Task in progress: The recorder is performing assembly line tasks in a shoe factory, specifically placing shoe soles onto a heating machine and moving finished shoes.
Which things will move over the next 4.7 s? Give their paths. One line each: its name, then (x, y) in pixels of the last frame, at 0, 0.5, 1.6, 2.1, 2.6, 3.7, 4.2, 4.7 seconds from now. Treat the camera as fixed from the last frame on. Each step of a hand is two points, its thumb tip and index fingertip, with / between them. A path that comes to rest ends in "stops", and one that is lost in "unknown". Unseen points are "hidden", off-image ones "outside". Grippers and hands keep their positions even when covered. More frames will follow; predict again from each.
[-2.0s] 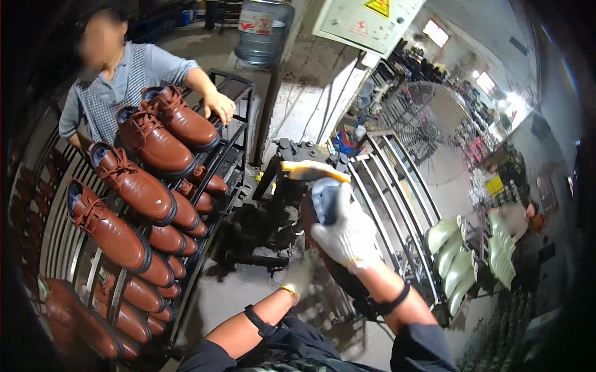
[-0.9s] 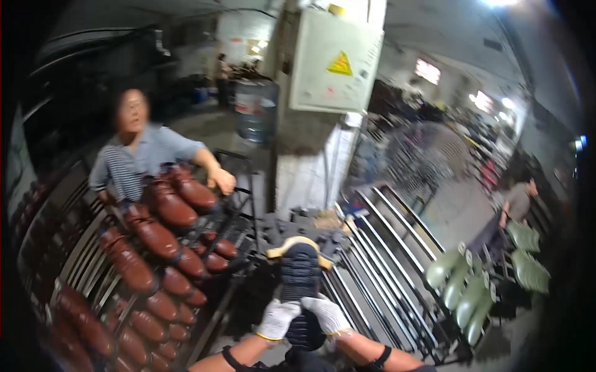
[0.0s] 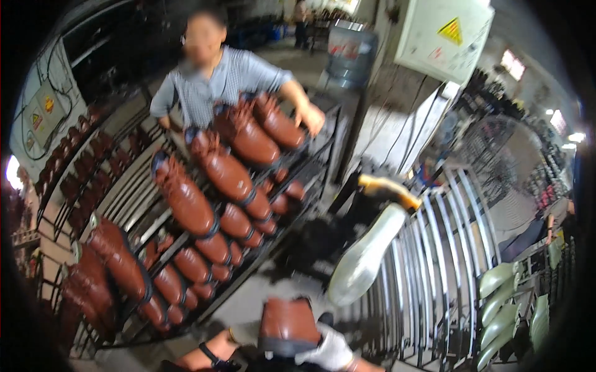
brown leather shoe: (288, 327) (234, 308) (144, 228) stops
brown leather shoe: (119, 256) (119, 256) hidden hidden (119, 267) (393, 264) (377, 256) (364, 263)
pale green shoe last: (365, 258) (365, 258) (409, 245) (487, 247) hidden (490, 247) stops
left hand: (287, 319)/(291, 298) (227, 321)/(217, 312) (369, 299)/(376, 290) (403, 313)/(405, 289) (118, 248)/(97, 253) (323, 304)/(330, 295) (359, 243)/(355, 236) (344, 249)/(355, 237)
right hand: (302, 354)/(307, 328) (251, 333)/(244, 271) (415, 250)/(421, 226) (483, 243)/(488, 249) (411, 226)/(413, 215) (406, 250)/(424, 230) (373, 232)/(395, 212) (375, 252)/(376, 237)

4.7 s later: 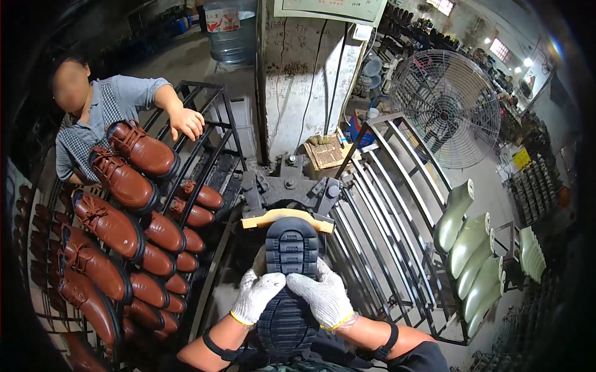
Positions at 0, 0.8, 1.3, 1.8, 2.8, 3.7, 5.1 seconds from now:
brown leather shoe: (289, 284) (302, 274) (287, 329) (279, 360) (84, 331) stops
brown leather shoe: (89, 367) (89, 367) (89, 367) (89, 367) hidden (95, 361) (307, 259)
pale green shoe last: hidden hidden hidden (256, 313) (335, 262) hidden (434, 190)
left hand: (266, 268)/(275, 250) (299, 307)/(286, 297) (322, 316)/(313, 296) (259, 359)/(274, 349) (314, 308)/(318, 299) unknown
right hand: (292, 278)/(293, 254) (299, 300)/(299, 295) (292, 249)/(316, 236) outside/(292, 348) (347, 255)/(352, 226) (288, 212)/(277, 191) (288, 243)/(314, 197)

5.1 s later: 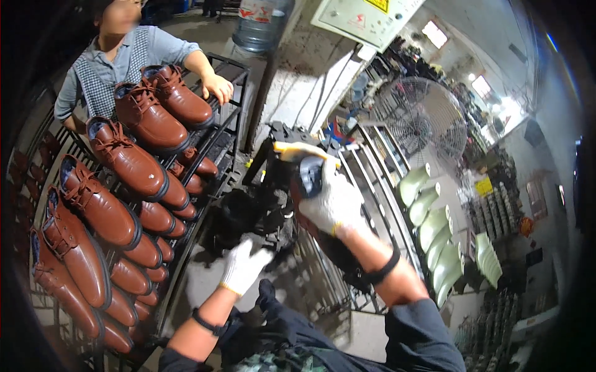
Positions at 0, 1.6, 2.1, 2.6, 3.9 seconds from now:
brown leather shoe: (326, 219) (301, 250) (117, 323) (65, 331) (65, 331)
pale green shoe last: hidden hidden (283, 263) (333, 213) (400, 164)
left hand: (269, 253)/(262, 251) (293, 288)/(288, 269) (109, 349)/(110, 346) unknown
right hand: (315, 202)/(337, 170) (300, 285)/(301, 277) (251, 244)/(254, 225) (321, 190)/(321, 164) (373, 188)/(370, 184)

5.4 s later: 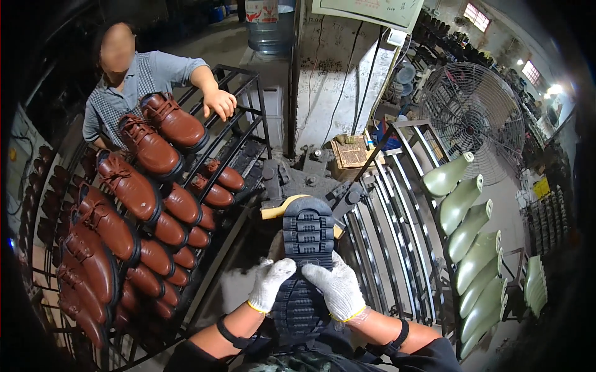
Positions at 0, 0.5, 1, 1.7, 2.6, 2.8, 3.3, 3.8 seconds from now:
brown leather shoe: (305, 265) (308, 257) (237, 318) (78, 327) (78, 327) (78, 327) (78, 327) hidden
brown leather shoe: (169, 230) (169, 230) (169, 230) (169, 230) (169, 230) (169, 230) (226, 257) (322, 287)
pale green shoe last: hidden hidden (285, 269) (353, 241) (447, 148) (449, 149) (438, 153) (438, 153)
left hand: (271, 261)/(284, 260) (295, 283)/(306, 282) (205, 347)/(205, 325) (84, 325)/(81, 329) (292, 273)/(281, 262) (200, 234)/(188, 230) (175, 191)/(170, 185) (310, 305)/(306, 292)
right hand: (305, 269)/(307, 248) (313, 280)/(309, 273) (240, 368)/(235, 359) (329, 215)/(347, 180) (440, 140)/(446, 146) (449, 140)/(451, 129) (302, 279)/(306, 266) (342, 269)/(360, 244)

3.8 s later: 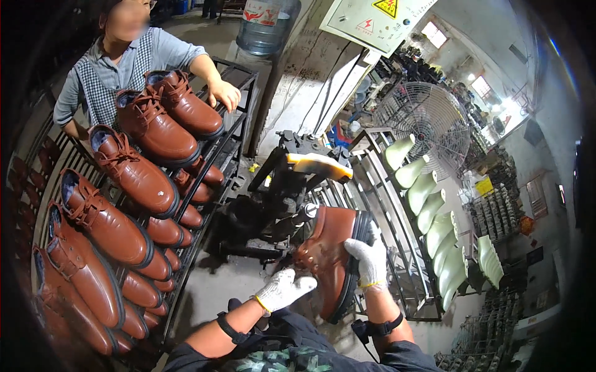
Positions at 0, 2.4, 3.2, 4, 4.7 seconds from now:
brown leather shoe: (331, 260) (305, 221) (302, 251) (288, 255) (299, 242)
left hand: (307, 287)/(298, 277) (309, 263)/(303, 253) (345, 210)/(345, 205) (338, 225)/(341, 217) (325, 204)/(321, 192)
right hand: (348, 240)/(355, 220) (321, 257)/(316, 244) (310, 267)/(308, 253) (313, 273)/(310, 258) (328, 222)/(328, 200)

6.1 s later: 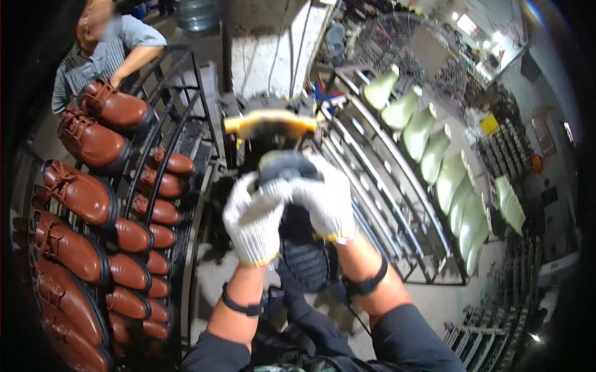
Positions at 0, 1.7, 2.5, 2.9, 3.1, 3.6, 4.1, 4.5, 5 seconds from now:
brown leather shoe: (298, 223) (316, 283) (230, 341) (246, 327) (237, 325) (217, 311) (198, 316) (207, 308) (208, 289)
left hand: (280, 187)/(261, 174) (251, 253)/(252, 243) (195, 349)/(187, 317) (232, 340)/(233, 328) (249, 358)/(238, 328) (203, 319)/(199, 303) (172, 305)/(172, 292) (199, 297)/(194, 289) (184, 268)/(192, 259)
right hand: (282, 182)/(282, 161) (302, 270)/(301, 250) (252, 357)/(252, 311) (261, 345)/(238, 309) (260, 337)/(236, 295) (223, 306)/(210, 286) (194, 306)/(182, 277) (205, 298)/(208, 264) (210, 270)/(204, 249)

